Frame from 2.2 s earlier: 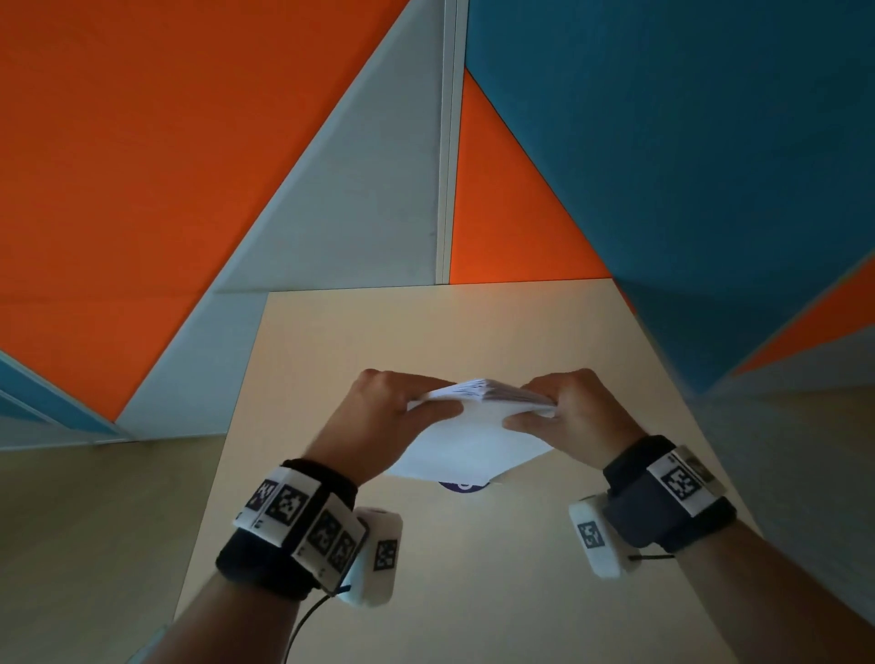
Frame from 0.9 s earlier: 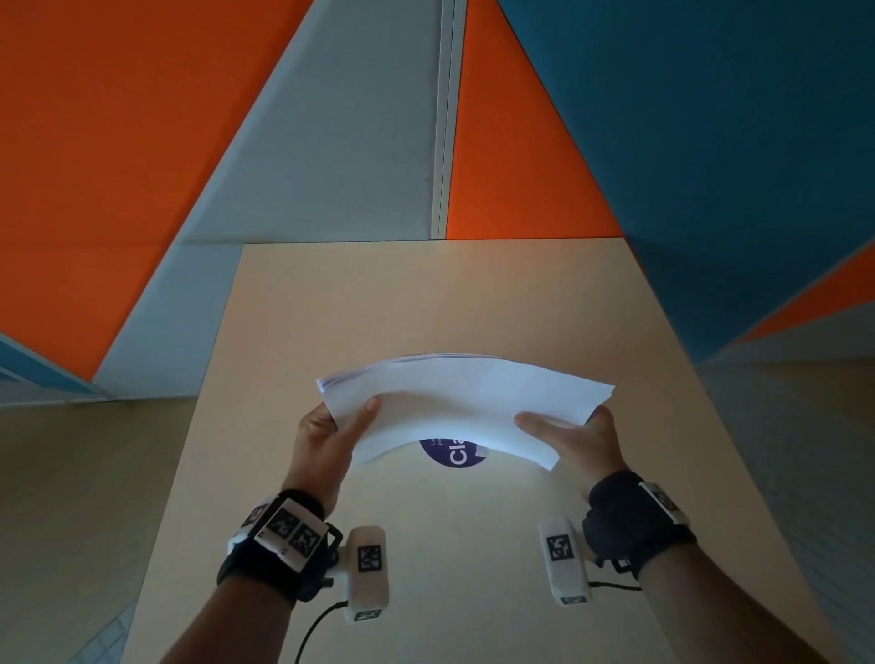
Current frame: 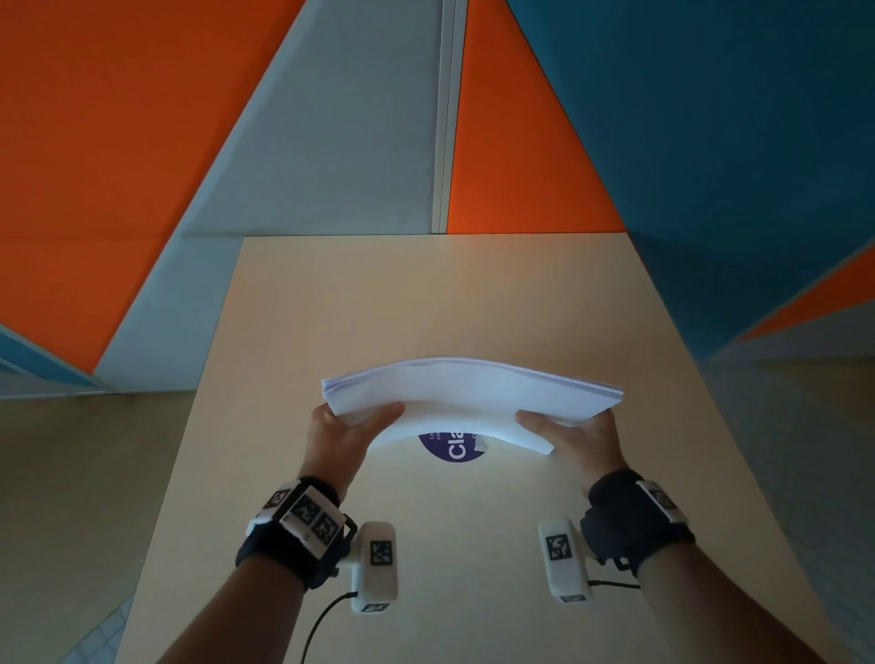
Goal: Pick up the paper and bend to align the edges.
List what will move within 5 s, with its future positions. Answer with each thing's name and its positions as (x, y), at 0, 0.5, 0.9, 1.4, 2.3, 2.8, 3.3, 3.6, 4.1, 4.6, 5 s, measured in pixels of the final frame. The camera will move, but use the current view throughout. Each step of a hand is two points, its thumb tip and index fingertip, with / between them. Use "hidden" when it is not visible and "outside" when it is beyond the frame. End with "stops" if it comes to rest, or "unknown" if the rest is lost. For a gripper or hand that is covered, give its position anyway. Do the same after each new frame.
stack of white paper: (468, 397) (466, 413) (468, 392) (469, 394) (468, 404) (467, 404) (462, 405) (462, 410) (459, 411) (456, 404) (452, 408)
left hand: (400, 409)/(389, 395) (396, 417)/(382, 394) (392, 399)/(384, 391) (393, 402)/(382, 385) (350, 366)/(365, 361) (359, 364)/(365, 362) (367, 361)/(368, 360) (369, 361)/(369, 362) (372, 357)/(370, 361) (371, 349)/(370, 361) (378, 365)/(385, 379)
right hand: (519, 419)/(532, 398) (524, 427)/(538, 412) (523, 414)/(539, 391) (525, 418)/(539, 395) (524, 423)/(547, 419) (538, 404)/(548, 385) (594, 359)/(575, 370) (582, 365)/(574, 372) (534, 357)/(537, 337) (452, 436)/(450, 358) (512, 422)/(481, 388)

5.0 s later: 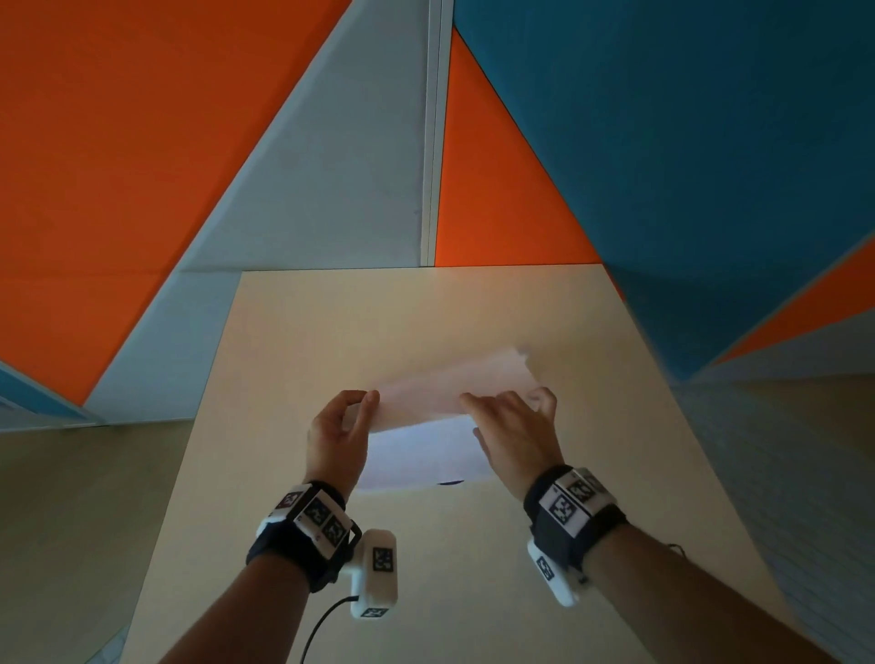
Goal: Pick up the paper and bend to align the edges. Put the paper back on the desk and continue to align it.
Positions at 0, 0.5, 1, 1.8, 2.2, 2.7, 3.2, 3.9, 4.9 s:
stack of white paper: (440, 431) (432, 409) (431, 403) (429, 400) (427, 401) (425, 404) (428, 406) (425, 402) (437, 396)
single white paper sheet: hidden (311, 222) (311, 222) (311, 222) (311, 222) (311, 222) (349, 340) (421, 386) hidden
left hand: (371, 393)/(377, 405) (373, 456)/(371, 430) (368, 420)/(351, 419) (371, 400)/(348, 407) (370, 403)/(352, 411) (342, 377)/(345, 358) (365, 400)/(382, 393) (348, 420)/(324, 408) (381, 391)/(363, 402)
right hand: (496, 444)/(467, 412) (480, 444)/(471, 415) (494, 423)/(517, 409) (501, 421)/(519, 408) (498, 420)/(517, 406) (496, 416)/(516, 408) (500, 410)/(514, 409) (507, 418)/(514, 407) (515, 412)/(523, 402)

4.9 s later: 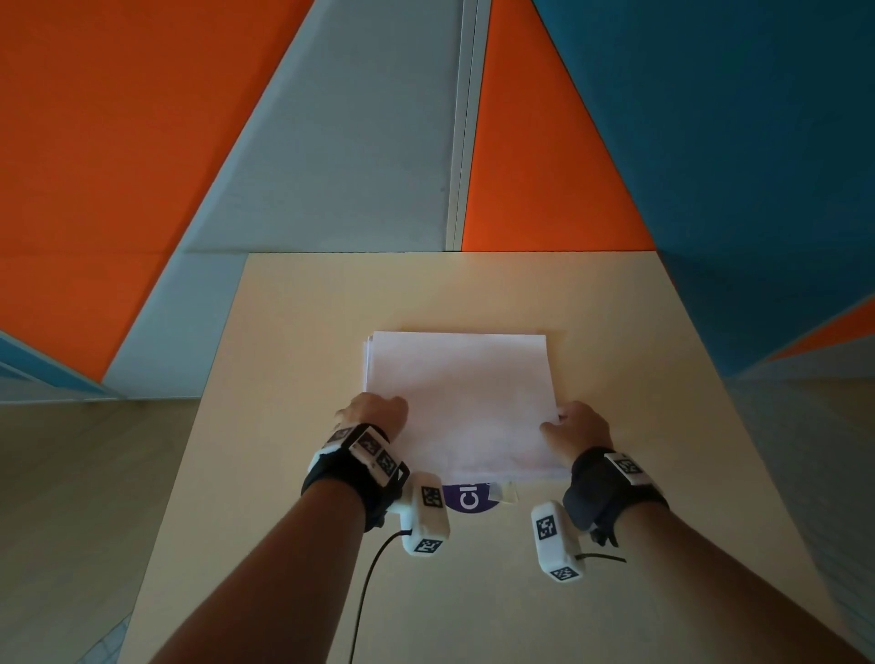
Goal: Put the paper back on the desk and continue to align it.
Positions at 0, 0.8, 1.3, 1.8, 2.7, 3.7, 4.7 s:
stack of white paper: (461, 407) (462, 404) (471, 391) (470, 376) (473, 399) (466, 418) (477, 437)
left hand: (397, 403)/(376, 411) (407, 400)/(391, 399) (380, 403)/(388, 373) (379, 410)/(374, 384) (388, 391)/(377, 369) (406, 426)/(389, 407) (401, 431)/(386, 416)
right hand: (550, 429)/(558, 415) (550, 433)/(553, 431) (536, 408)/(565, 394) (544, 413)/(551, 396) (534, 421)/(549, 420) (524, 413)/(540, 400) (545, 445)/(543, 425)

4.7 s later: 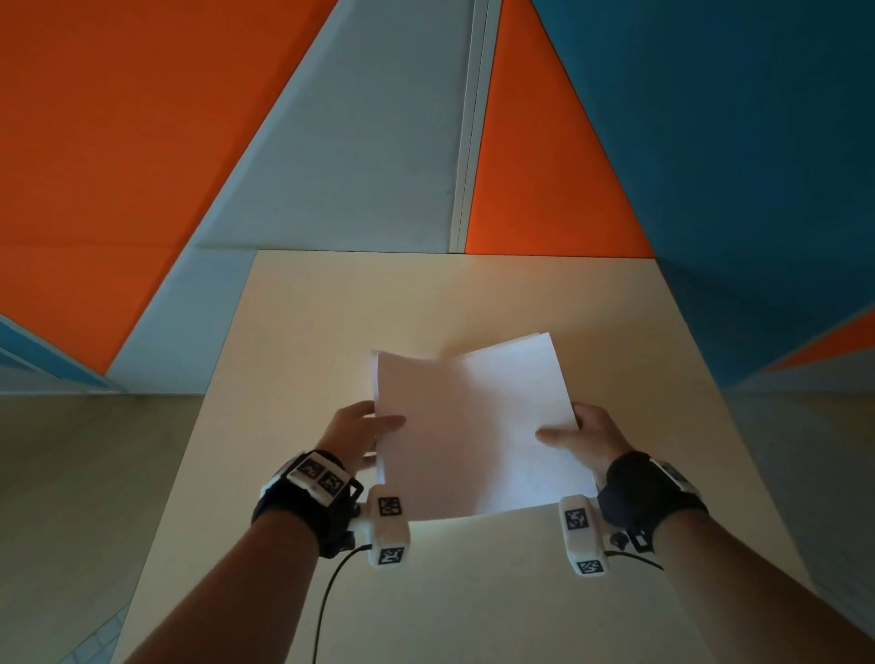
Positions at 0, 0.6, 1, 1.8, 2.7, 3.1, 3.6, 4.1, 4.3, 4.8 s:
stack of white paper: (476, 431) (479, 413) (484, 427) (488, 424) (484, 436) (486, 433) (489, 428) (487, 414) (487, 404) (481, 420)
left hand: (402, 423)/(387, 408) (400, 418)/(398, 397) (406, 417)/(397, 386) (415, 424)/(404, 397) (387, 361)/(392, 386) (388, 358)/(393, 379) (418, 410)/(394, 367) (422, 411)/(416, 399) (415, 407)/(407, 399) (410, 416)/(399, 409)
right hand: (541, 440)/(540, 421) (536, 430)/(555, 422) (548, 440)/(574, 447) (545, 455)/(557, 449) (624, 388)/(604, 407) (570, 439)/(593, 410) (604, 398)/(594, 398) (556, 434)/(581, 438) (548, 428)/(571, 445) (544, 447)/(551, 438)

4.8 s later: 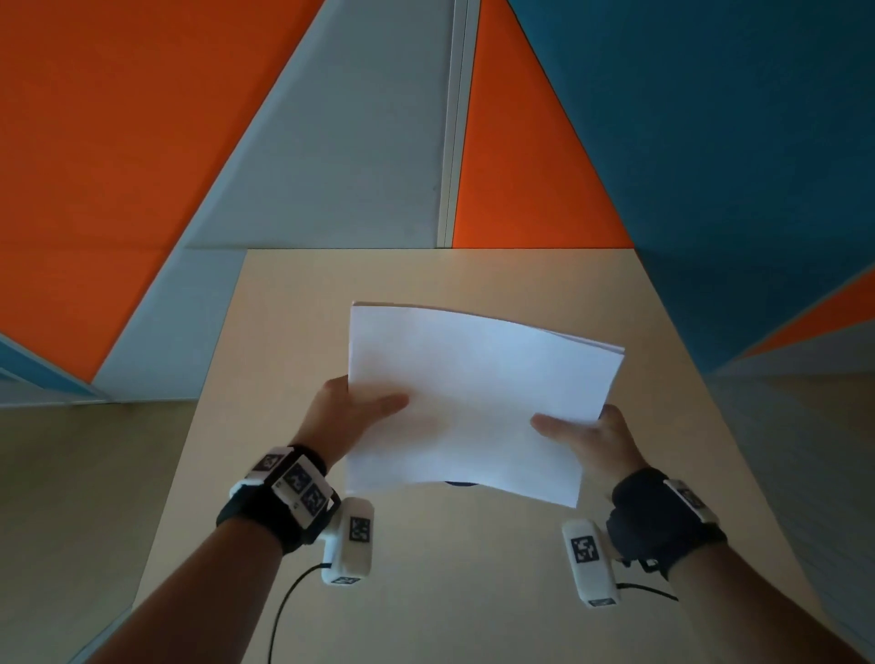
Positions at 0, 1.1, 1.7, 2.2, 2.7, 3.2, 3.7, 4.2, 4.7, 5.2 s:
stack of white paper: (474, 400) (501, 390) (476, 386) (481, 379) (479, 385) (479, 385) (472, 380) (469, 436) stops
left hand: (407, 398)/(395, 393) (430, 395)/(446, 395) (415, 400)/(423, 396) (426, 405)/(428, 403) (430, 403)/(435, 394) (432, 419)/(429, 404) (409, 430)/(410, 430) (425, 463)/(418, 470) (430, 457)/(384, 451) (392, 491)/(398, 505)
right hand: (535, 423)/(542, 414) (570, 418)/(573, 366) (514, 409)/(521, 399) (501, 416)/(512, 395) (519, 402)/(525, 380) (502, 430)/(515, 408) (516, 432)/(517, 417) (518, 461)/(523, 460) (515, 460)/(551, 442) (572, 503)/(573, 507)

